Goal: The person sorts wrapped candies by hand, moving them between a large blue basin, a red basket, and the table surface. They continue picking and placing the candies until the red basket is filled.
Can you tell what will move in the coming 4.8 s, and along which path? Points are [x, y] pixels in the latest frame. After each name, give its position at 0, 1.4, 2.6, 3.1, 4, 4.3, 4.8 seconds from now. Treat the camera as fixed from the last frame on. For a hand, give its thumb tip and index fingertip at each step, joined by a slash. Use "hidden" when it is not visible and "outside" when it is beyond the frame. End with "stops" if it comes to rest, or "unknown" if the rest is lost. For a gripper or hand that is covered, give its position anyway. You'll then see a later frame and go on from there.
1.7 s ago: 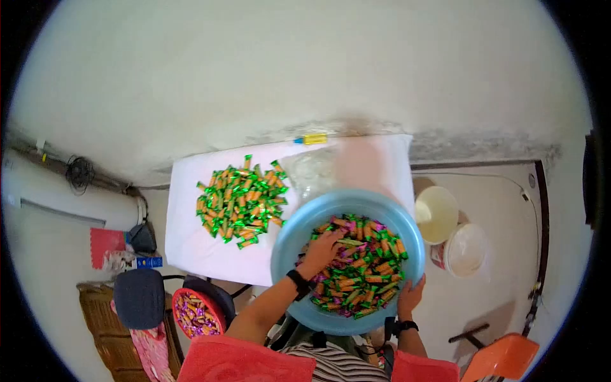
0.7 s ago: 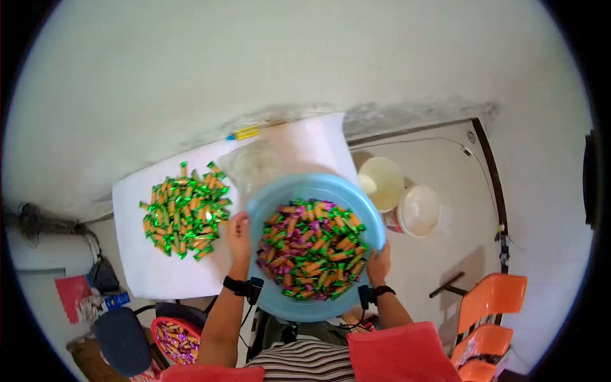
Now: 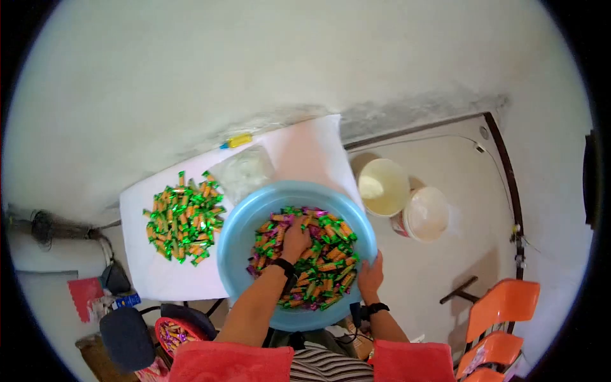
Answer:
large blue basin: [297, 256] [298, 255] [304, 254] [307, 251] [294, 261] [279, 272] [273, 266]
green-wrapped candy: hidden [317, 230] [187, 244] hidden hidden hidden hidden
left hand: [309, 229]/[306, 216] [322, 230]/[319, 211] [184, 236]/[184, 233] [217, 296]/[217, 291] [246, 318]/[242, 311] [236, 299]/[224, 286] [233, 274]/[222, 263]
right hand: [366, 260]/[379, 249] [367, 260]/[380, 248] [367, 259]/[380, 247] [367, 258]/[382, 241] [348, 266]/[361, 248] [285, 276]/[285, 262] [261, 259]/[266, 244]

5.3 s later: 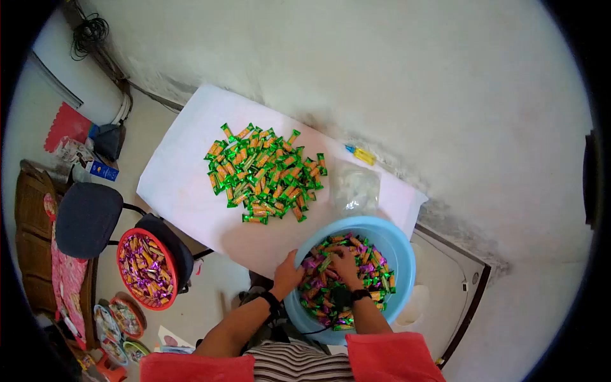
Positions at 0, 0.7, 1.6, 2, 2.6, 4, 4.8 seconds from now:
green-wrapped candy: hidden hidden [341, 250] [285, 192] hidden hidden hidden
green-wrapped candy: hidden hidden hidden hidden hidden [346, 243] [300, 213]
right hand: [332, 253]/[334, 249] [333, 210]/[331, 206] [338, 246]/[342, 241] [283, 192]/[285, 190] [351, 249]/[352, 244] [355, 245]/[355, 242] [309, 218]/[306, 215]

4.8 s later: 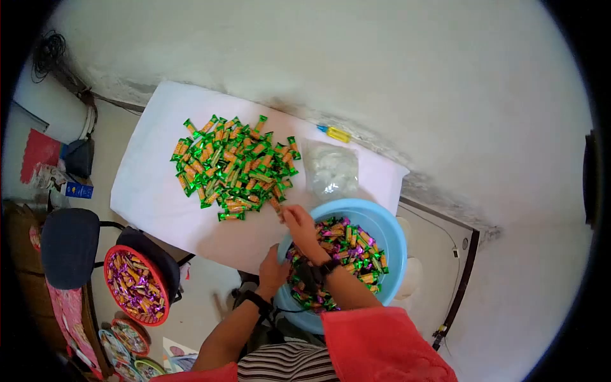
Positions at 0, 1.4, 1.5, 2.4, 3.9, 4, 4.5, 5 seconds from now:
green-wrapped candy: hidden [328, 232] [315, 222] hidden hidden hidden hidden hidden
right hand: [286, 210]/[283, 207] [343, 234]/[343, 228] [331, 224]/[332, 220] [331, 225]/[330, 219] [330, 223]/[330, 216] [328, 229]/[328, 222] [303, 229]/[315, 224] [320, 220]/[319, 217]

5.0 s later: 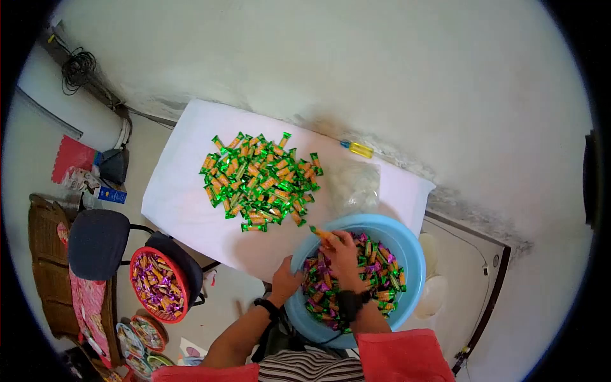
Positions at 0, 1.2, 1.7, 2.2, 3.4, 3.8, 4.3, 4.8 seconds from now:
green-wrapped candy: hidden [374, 246] [302, 208] hidden hidden hidden hidden hidden
green-wrapped candy: hidden hidden hidden hidden hidden [381, 249] [286, 174] hidden
right hand: [332, 234]/[332, 231] [371, 250]/[377, 247] [302, 211]/[304, 208] [336, 244]/[339, 240] [359, 256]/[375, 247] [380, 250]/[385, 247] [294, 184]/[295, 182] [347, 259]/[353, 254]

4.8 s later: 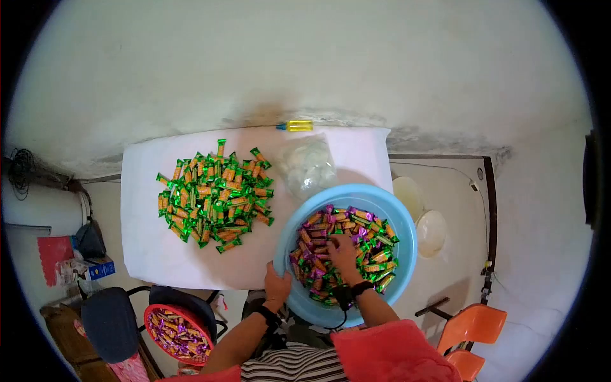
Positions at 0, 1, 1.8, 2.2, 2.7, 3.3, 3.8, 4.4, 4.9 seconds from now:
green-wrapped candy: hidden hidden [329, 224] [301, 223] hidden hidden hidden hidden hidden
right hand: [327, 241]/[330, 233] [249, 203]/[249, 194] [325, 227]/[335, 221] [303, 231]/[305, 219] [330, 221]/[331, 216] [353, 227]/[359, 218] [274, 207]/[275, 196] [371, 290]/[377, 284] [354, 273]/[350, 268]

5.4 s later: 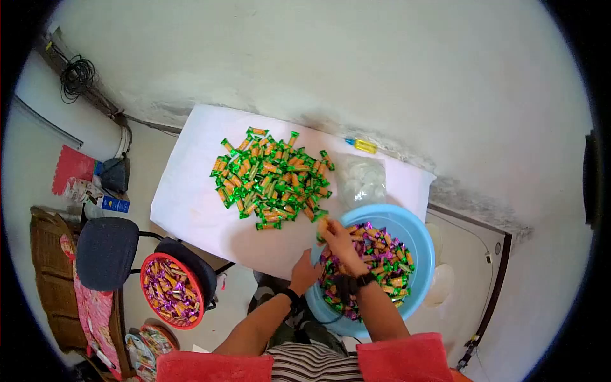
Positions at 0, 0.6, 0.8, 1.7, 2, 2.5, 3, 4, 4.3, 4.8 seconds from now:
green-wrapped candy: hidden hidden hidden [373, 246] [304, 197] hidden hidden hidden hidden hidden
green-wrapped candy: hidden hidden hidden hidden hidden hidden [397, 254] [312, 210] hidden hidden
right hand: [321, 226]/[321, 221] [360, 259]/[361, 254] [404, 280]/[409, 273] [375, 246]/[373, 241] [304, 194]/[304, 191] [364, 249]/[363, 246] [390, 259]/[394, 251] [321, 213]/[322, 207] [377, 267]/[381, 262] [398, 262]/[407, 258]

